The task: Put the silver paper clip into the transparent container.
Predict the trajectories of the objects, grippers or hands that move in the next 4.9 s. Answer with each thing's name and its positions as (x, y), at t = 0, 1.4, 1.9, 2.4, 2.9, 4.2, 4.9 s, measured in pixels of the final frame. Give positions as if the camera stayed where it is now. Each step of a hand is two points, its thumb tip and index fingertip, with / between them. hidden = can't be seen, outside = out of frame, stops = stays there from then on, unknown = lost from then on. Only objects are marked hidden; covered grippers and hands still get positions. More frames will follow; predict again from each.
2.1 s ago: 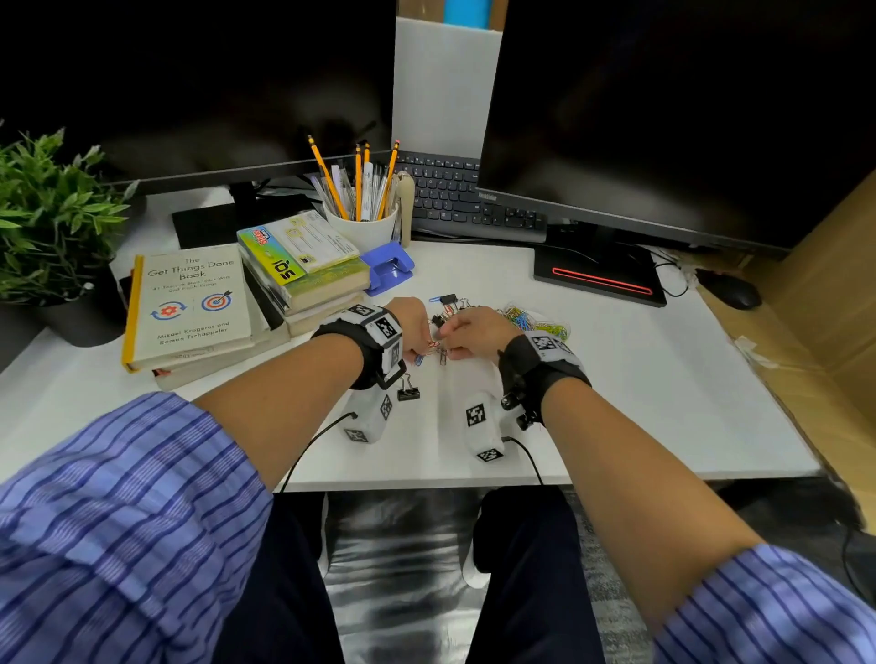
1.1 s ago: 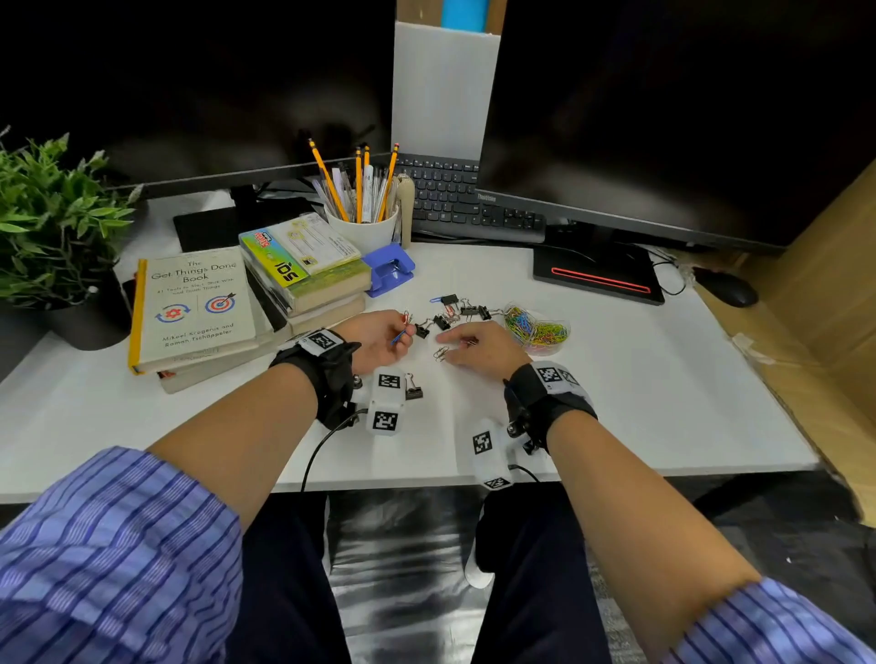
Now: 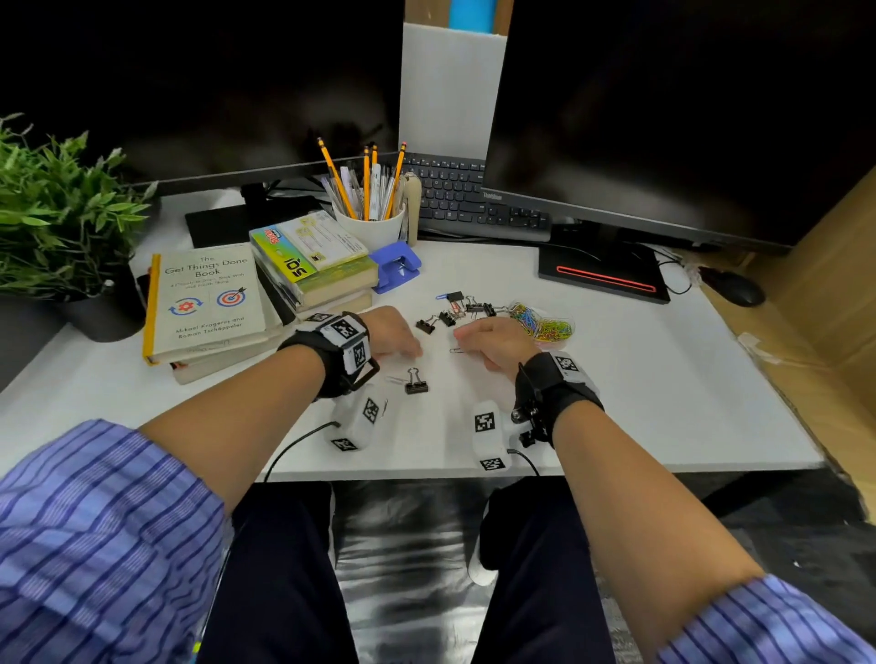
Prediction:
black binder clip: (416, 386) (413, 386) (442, 336) hidden hidden hidden hidden
bunch of silver paper clips: (457, 350) hidden hidden (538, 296) hidden hidden hidden
bunch of mixed paper clips: hidden hidden hidden (507, 300) (529, 322) hidden hidden
left hand: (420, 349)/(406, 355) (393, 405)/(365, 384) (404, 356)/(380, 352) (508, 279)/(509, 291) (525, 300)/(521, 291) (542, 273)/(560, 278) (535, 293)/(551, 257)
right hand: (459, 340)/(457, 338) (419, 377)/(401, 381) (453, 323)/(439, 312) (546, 265)/(527, 261) (579, 289)/(574, 273) (564, 275)/(555, 258) (546, 287)/(543, 274)

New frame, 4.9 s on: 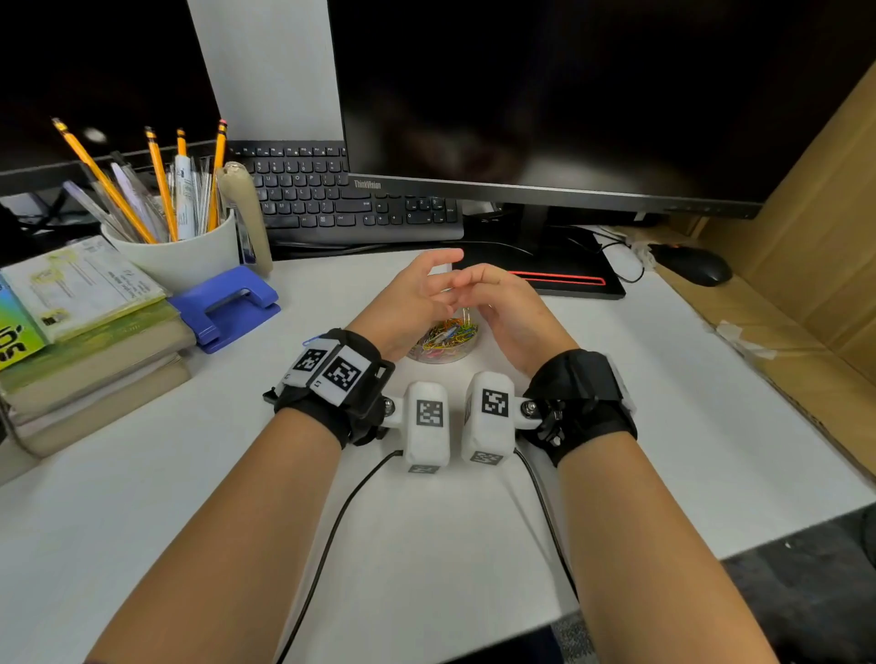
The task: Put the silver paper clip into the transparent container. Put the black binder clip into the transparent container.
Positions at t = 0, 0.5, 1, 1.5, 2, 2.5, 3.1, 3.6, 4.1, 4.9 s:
black binder clip: hidden hidden hidden hidden hidden hidden (376, 343) (380, 343) (374, 324) (377, 316)
left hand: (447, 315)/(462, 259) (423, 298)/(442, 268) (441, 340)/(442, 285) (378, 284)/(401, 259) (314, 372)/(325, 350) (313, 382)/(317, 370) (327, 340)/(323, 330) (316, 333)/(315, 329) (328, 368)/(336, 352) (306, 323)/(304, 328)
right hand: (460, 304)/(451, 287) (448, 313)/(435, 303) (452, 323)/(442, 314) (441, 262)/(423, 249) (359, 362)/(338, 352) (357, 359)/(330, 349) (340, 310)/(334, 321) (367, 326)/(370, 337) (379, 335)/(387, 336) (394, 328)/(395, 331)

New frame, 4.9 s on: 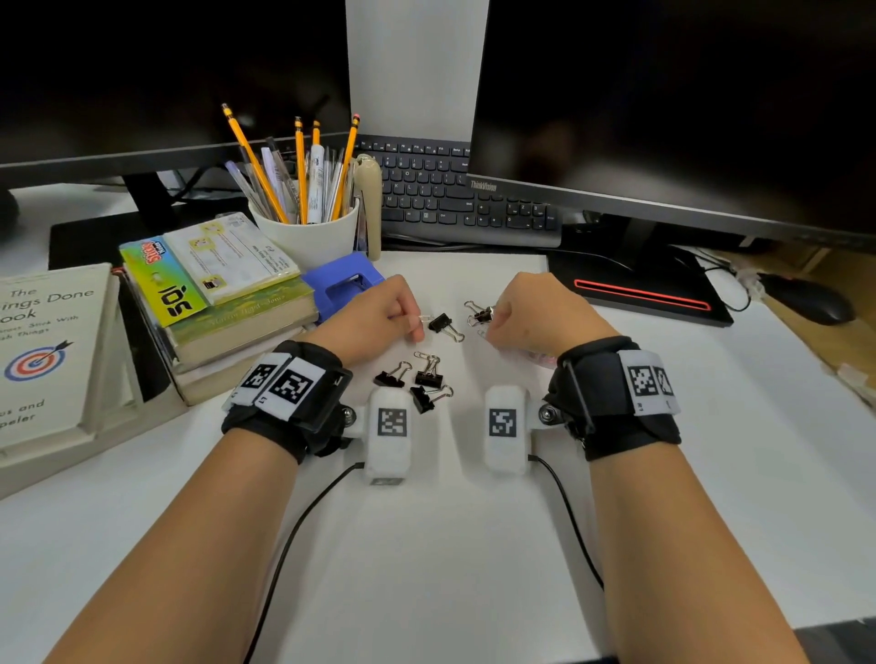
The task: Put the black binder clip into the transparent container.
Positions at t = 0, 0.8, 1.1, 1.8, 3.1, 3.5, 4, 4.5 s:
black binder clip: (482, 315) hidden hidden hidden (482, 316) (474, 366) stops
left hand: (417, 313)/(417, 318) (433, 359)/(428, 352) (425, 321)/(430, 332) (408, 282)/(416, 287) (422, 301)/(442, 304) (424, 319)/(443, 315) (519, 259)/(538, 249) (543, 273)/(564, 264)
right hand: (498, 328)/(497, 331) (445, 354)/(457, 354) (444, 303)/(421, 292) (431, 378)/(416, 365) (495, 312)/(491, 316) (473, 322)/(462, 328) (623, 264)/(607, 259) (616, 262)/(591, 259)

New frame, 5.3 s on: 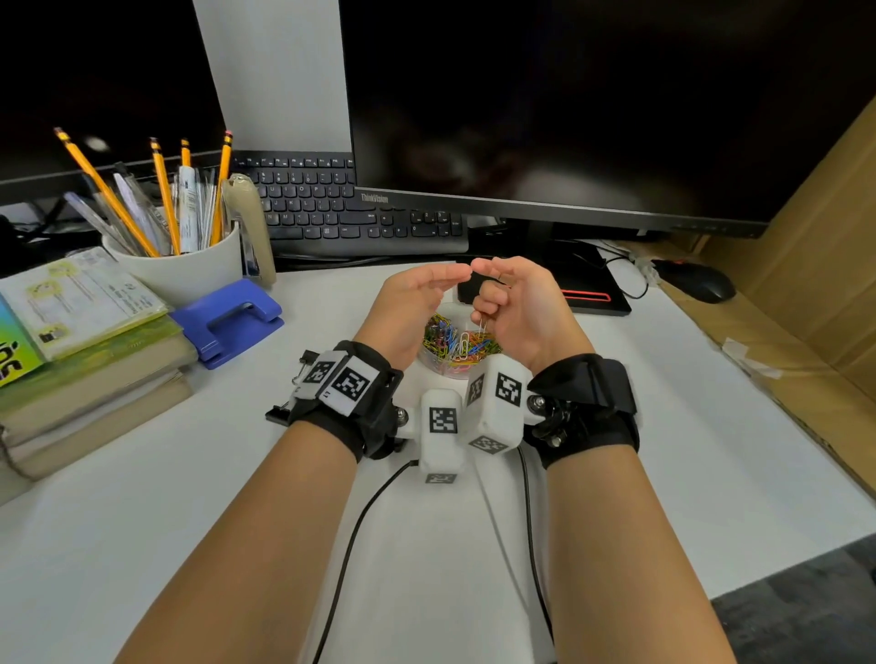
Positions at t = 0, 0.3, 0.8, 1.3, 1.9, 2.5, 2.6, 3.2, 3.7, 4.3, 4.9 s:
black binder clip: (284, 403) (284, 403) (284, 403) (284, 403) (284, 403) (284, 403) (284, 403) (284, 403) (276, 396) (257, 380) hidden
black binder clip: (327, 363) (327, 363) (327, 363) (327, 363) (327, 363) (327, 363) (322, 375) (318, 347) (314, 319) hidden hidden
left hand: (435, 303)/(467, 273) (429, 317)/(455, 282) (450, 337)/(465, 306) (462, 347)/(461, 306) (353, 302)/(377, 282) (325, 387)/(335, 347) (318, 389)/(328, 355) (314, 354)/(315, 347) (332, 378)/(332, 369) (312, 385)/(325, 370) (302, 403)/(298, 402)
right hand: (492, 267)/(473, 269) (494, 270)/(468, 270) (494, 293)/(484, 274) (480, 339)/(470, 300) (451, 277)/(449, 258) (351, 352)/(330, 332) (344, 372)/(327, 342) (333, 370)/(321, 367) (336, 301)/(317, 292) (357, 365)/(345, 355) (373, 399)/(368, 388)

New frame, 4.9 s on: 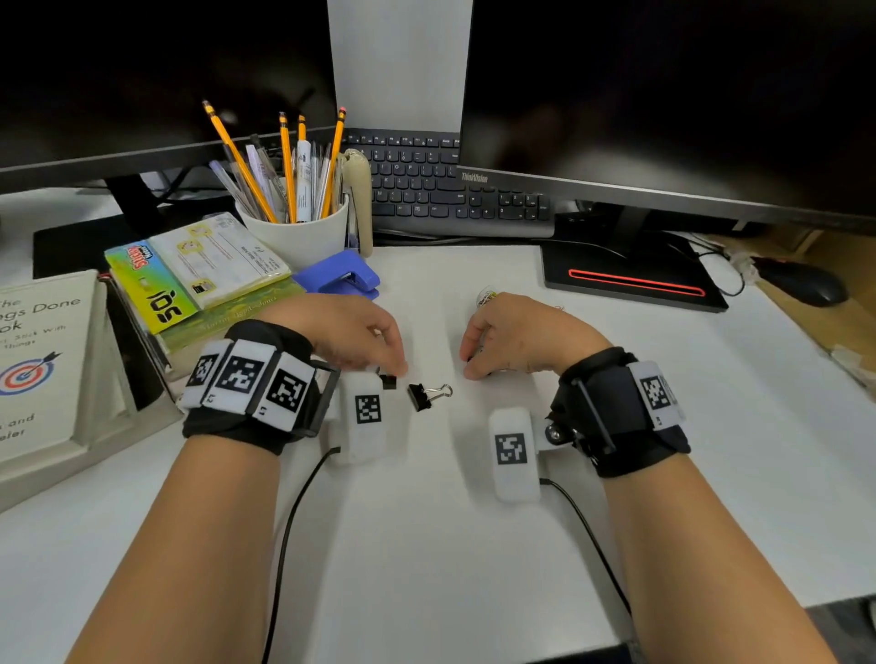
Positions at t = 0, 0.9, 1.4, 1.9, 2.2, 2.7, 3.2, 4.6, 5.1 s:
round transparent container of clips: (541, 318) (541, 318) (541, 318) (513, 323) (472, 334) (451, 341) (447, 346) (440, 352) (440, 351)
black binder clip: (420, 397) (420, 397) (424, 353) (423, 353) (403, 329) (403, 329) hidden (383, 325) (410, 278)
left hand: (404, 369)/(398, 367) (438, 376)/(416, 350) (427, 364)/(428, 349) (425, 365)/(422, 340) (402, 339)/(396, 339) (384, 263)/(392, 271) (463, 302)/(485, 299) (393, 338)/(409, 322) (402, 288)/(413, 271)
right hand: (468, 372)/(463, 361) (571, 242)/(564, 245) (556, 252)/(535, 248) (532, 290)/(531, 298) (501, 311)/(491, 308) (486, 329)/(478, 320) (476, 319)/(468, 307) (457, 313)/(446, 301) (461, 309)/(454, 294)

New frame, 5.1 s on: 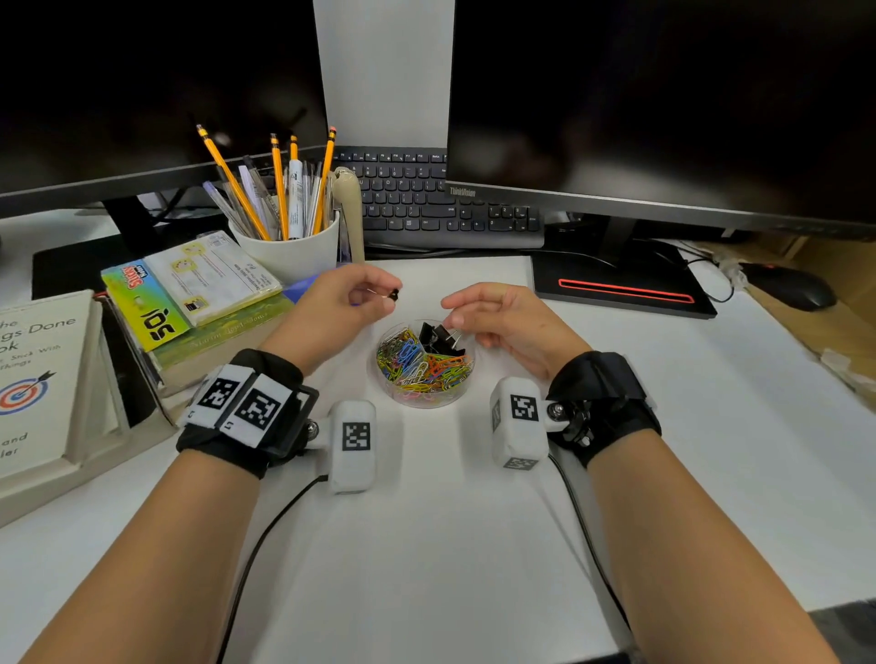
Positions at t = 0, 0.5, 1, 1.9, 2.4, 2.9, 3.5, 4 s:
round transparent container of clips: (423, 364) (424, 365) (435, 371) (436, 370) (435, 371) (430, 369) (393, 439) (391, 459)
left hand: (392, 301)/(402, 285) (422, 331)/(431, 315) (457, 397)/(448, 319) (456, 385)/(438, 329) (457, 389)/(448, 315) (468, 391)/(441, 325) (323, 435)/(333, 438) (329, 440)/(360, 431)
right hand: (451, 321)/(443, 306) (459, 332)/(444, 312) (452, 333)/(450, 325) (448, 345)/(443, 336) (456, 334)/(443, 329) (449, 318)/(439, 332) (440, 396)/(417, 390) (445, 418)/(423, 415)

